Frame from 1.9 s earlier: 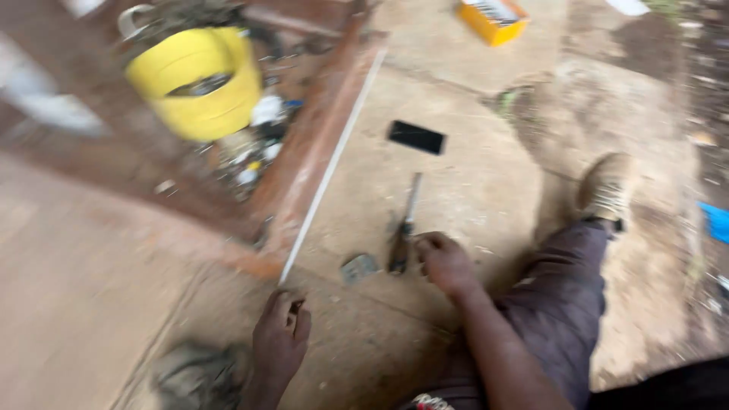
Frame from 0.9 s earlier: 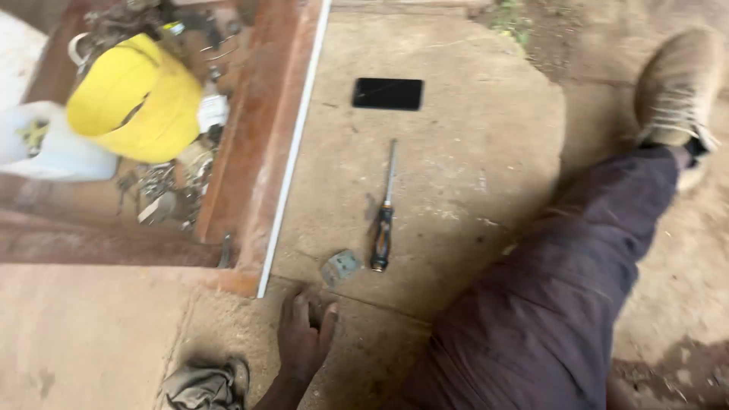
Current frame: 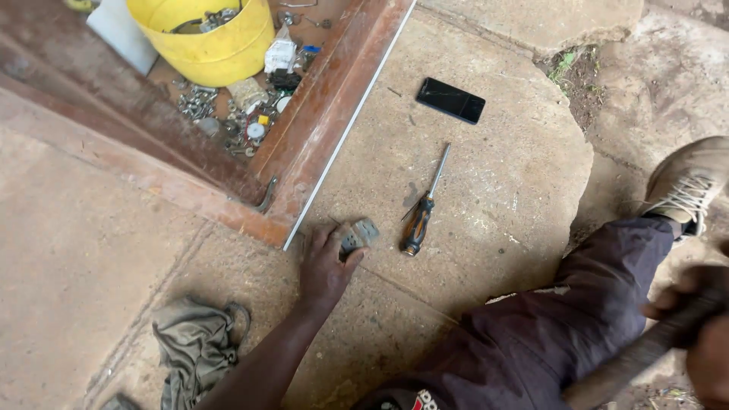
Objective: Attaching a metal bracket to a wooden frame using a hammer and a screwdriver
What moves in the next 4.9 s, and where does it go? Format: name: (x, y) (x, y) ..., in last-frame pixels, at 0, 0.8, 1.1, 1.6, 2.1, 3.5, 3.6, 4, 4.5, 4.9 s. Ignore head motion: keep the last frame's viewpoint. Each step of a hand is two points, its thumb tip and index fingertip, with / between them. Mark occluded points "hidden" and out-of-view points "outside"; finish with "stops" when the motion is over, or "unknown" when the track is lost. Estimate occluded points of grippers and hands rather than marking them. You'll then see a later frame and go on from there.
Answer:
small grey metal bracket: (359, 236) (367, 235) (365, 230) (355, 234) (357, 231) hidden hidden (261, 207) (235, 200) (245, 205)
metal hammer with bolt head: (649, 347) (393, 236) (387, 231) (374, 224) (498, 216) (494, 229) stops
left hand: (367, 249)/(347, 224) (361, 249)/(342, 227) (358, 246)/(341, 223) (363, 242)/(341, 226) (366, 254)/(339, 235) (220, 223)/(207, 212) (237, 232)/(202, 205) (247, 225)/(214, 202) (220, 216)/(198, 196) (233, 224)/(202, 226)
right hand: (718, 241)/(691, 223) (392, 238)/(391, 260) (383, 236)/(386, 255) (389, 222)/(386, 255) (493, 219)/(501, 239) (287, 289)/(287, 277) (271, 293)/(273, 268) (287, 316)/(288, 298) (316, 295)/(318, 281) (345, 266)/(348, 266)

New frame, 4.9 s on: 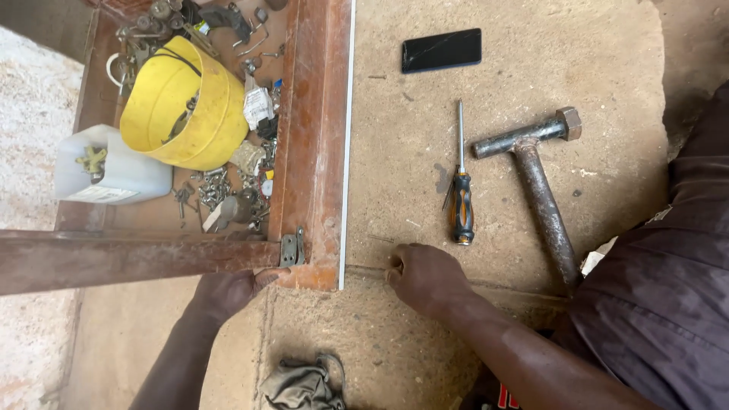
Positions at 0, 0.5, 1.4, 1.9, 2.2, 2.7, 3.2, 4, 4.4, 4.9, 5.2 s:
small grey metal bracket: (289, 251) (282, 255) (289, 256) (295, 254) (297, 256) (297, 258) (300, 257) (298, 252) (299, 258) (304, 262) (299, 256)
long dark nail: (447, 196) (430, 203) (397, 218) (307, 243) (309, 243) hidden hidden hidden hidden hidden hidden
left hand: (278, 279)/(257, 289) (276, 279)/(246, 291) (282, 278)/(265, 244) (291, 278)/(279, 238) (296, 281)/(280, 236) (297, 286)/(284, 237) (294, 276)/(291, 248) (285, 261)/(278, 250) (280, 265)/(282, 251) (275, 260)/(273, 244) (277, 274)/(292, 259)
right hand: (391, 277)/(396, 275) (439, 209)/(443, 213) (410, 214)/(404, 219) (316, 250)/(312, 246) (317, 247)/(311, 246) (312, 249)/(308, 245) (312, 251)/(312, 244) (310, 254)/(311, 242) (311, 256)/(309, 247) (320, 264)/(321, 258) (305, 246)/(304, 254)

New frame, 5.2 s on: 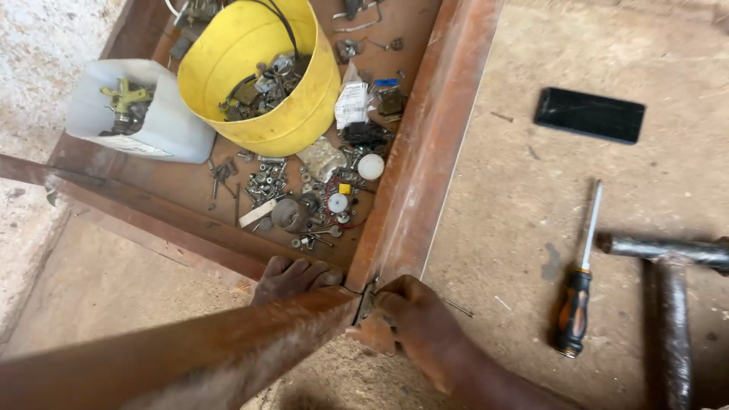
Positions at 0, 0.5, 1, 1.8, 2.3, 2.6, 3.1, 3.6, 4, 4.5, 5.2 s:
small grey metal bracket: (366, 303) (365, 306) (363, 311) (361, 314) (354, 307) (365, 330) (430, 408) outside outside stops
metal hammer with bolt head: (670, 294) (670, 294) (670, 294) (670, 294) (670, 294) (670, 294) (670, 294) (670, 294) (670, 294) (683, 268) outside
long dark nail: hidden hidden hidden (450, 335) (472, 330) (479, 337) (474, 354) (484, 379) (444, 347) (411, 310) (411, 307)
left hand: (331, 315)/(352, 299) (295, 311)/(313, 258) (350, 343)/(336, 294) (358, 348)/(355, 309) (335, 338)/(302, 338) (352, 375)/(343, 374) outside/(407, 378) (469, 390)/(479, 357) (420, 349)/(425, 328) (402, 321)/(389, 301) (404, 320)/(394, 288)
right hand: (382, 299)/(376, 306) (381, 303)/(385, 309) (409, 354)/(395, 332) (477, 357)/(455, 340) (499, 354)/(481, 332) (508, 357)/(487, 339) (498, 378)/(482, 355) (501, 399)/(500, 380) (668, 313)/(655, 315) (675, 297)/(705, 295) outside/(719, 378)

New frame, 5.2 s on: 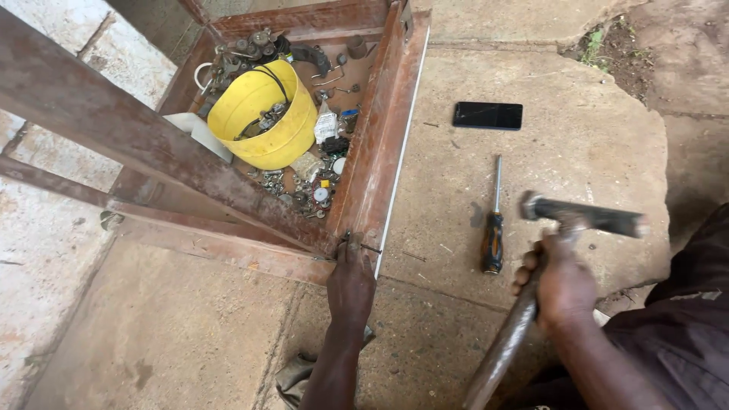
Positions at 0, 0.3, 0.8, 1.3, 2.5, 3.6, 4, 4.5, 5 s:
small grey metal bracket: (367, 335) (367, 335) (367, 335) (367, 335) (367, 335) (367, 335) (367, 335) (367, 335) (353, 325)
metal hammer with bolt head: (560, 243) (498, 266) (429, 287) (411, 273) (454, 283) (562, 223) (563, 229) (554, 222) (554, 222)
long dark nail: (370, 248) (372, 245) (375, 240) (365, 234) (363, 239) (394, 241) (406, 241) (465, 263) (465, 263)
left hand: (366, 257)/(358, 236) (367, 256)/(360, 234) (371, 250)/(356, 231) (370, 249)/(357, 234) (354, 244)/(347, 238) (364, 251)/(361, 251) (430, 259)/(425, 252) (409, 331)/(394, 304) (354, 339)/(347, 329)
right hand: (554, 235)/(539, 247) (495, 258)/(482, 278) (438, 270)/(408, 296) (429, 260)/(405, 286) (459, 265)/(438, 290) (546, 238)/(550, 246) (530, 232)/(560, 219) (443, 295)/(443, 289) (367, 327)/(363, 314)

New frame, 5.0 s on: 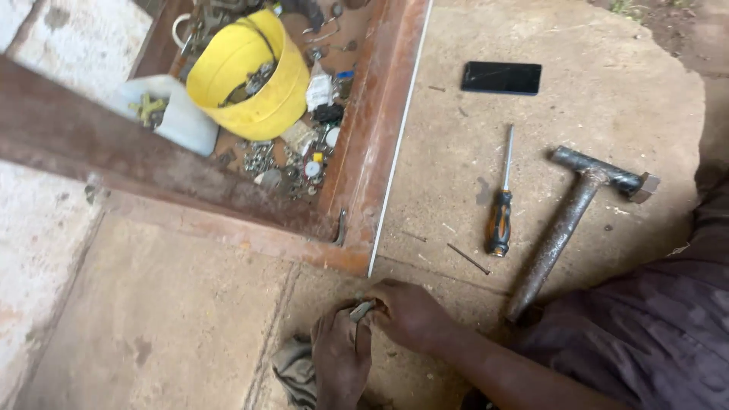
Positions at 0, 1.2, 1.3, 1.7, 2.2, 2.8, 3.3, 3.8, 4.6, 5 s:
small grey metal bracket: (361, 310) (344, 225) (343, 223) (354, 217) (348, 213) (336, 225) (334, 243) hidden hidden hidden
white plastic cap: (333, 137) (333, 137) (333, 137) (333, 137) (333, 137) (333, 137) (333, 137) (313, 153) (289, 161) (287, 144)
small dirty clear plastic bag: (298, 138) (298, 138) (298, 138) (298, 138) (298, 138) (298, 138) (298, 138) (298, 138) (298, 138) (267, 152)
left hand: (362, 321)/(354, 311) (334, 253)/(314, 219) (333, 252)/(310, 218) (335, 243)/(314, 210) (330, 225)/(314, 216) (322, 252)/(316, 237) (347, 265)/(313, 260) (308, 229)/(307, 233) (308, 221)/(305, 227) (308, 221)/(304, 226)
right hand: (376, 312)/(371, 296) (347, 246)/(343, 239) (351, 246)/(346, 237) (353, 275)/(345, 232) (369, 271)/(332, 224) (371, 265)/(341, 226) (337, 121)/(333, 118) (300, 192)/(297, 163) (282, 193)/(291, 193) (292, 187)/(292, 173)

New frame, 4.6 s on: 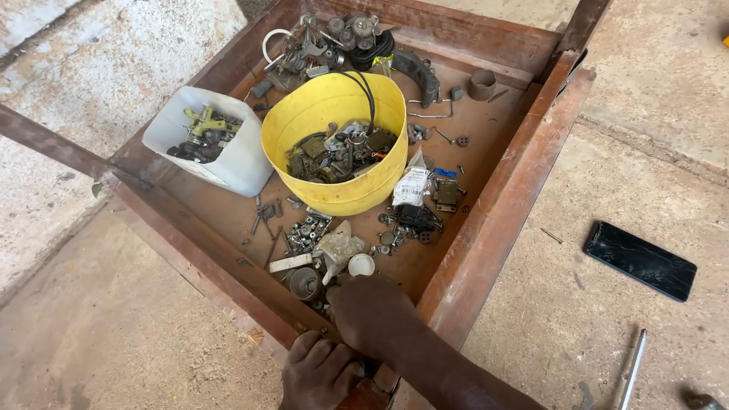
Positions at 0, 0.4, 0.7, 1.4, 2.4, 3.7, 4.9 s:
white plastic cap: (361, 265) (362, 238) (370, 219) (378, 224) stops
small motor with white gear and red wires: (379, 280) (379, 280) (379, 280) (379, 280) (379, 280) (379, 280) (360, 323)
small dirty clear plastic bag: (337, 248) (337, 240) (342, 241) (348, 246) (350, 238) (353, 235) (335, 261)
left hand: (358, 357)/(352, 366) (359, 359)/(352, 366) (360, 362)/(353, 369) (363, 365)/(355, 370) (383, 382)/(359, 372) (375, 372)/(359, 370) (361, 359)/(356, 365)
right hand: (339, 306)/(347, 306) (349, 293)/(353, 270) (348, 264)/(373, 266) (351, 284)/(337, 285) (364, 260)/(351, 248) (364, 270)/(347, 265) (354, 284)/(368, 278)

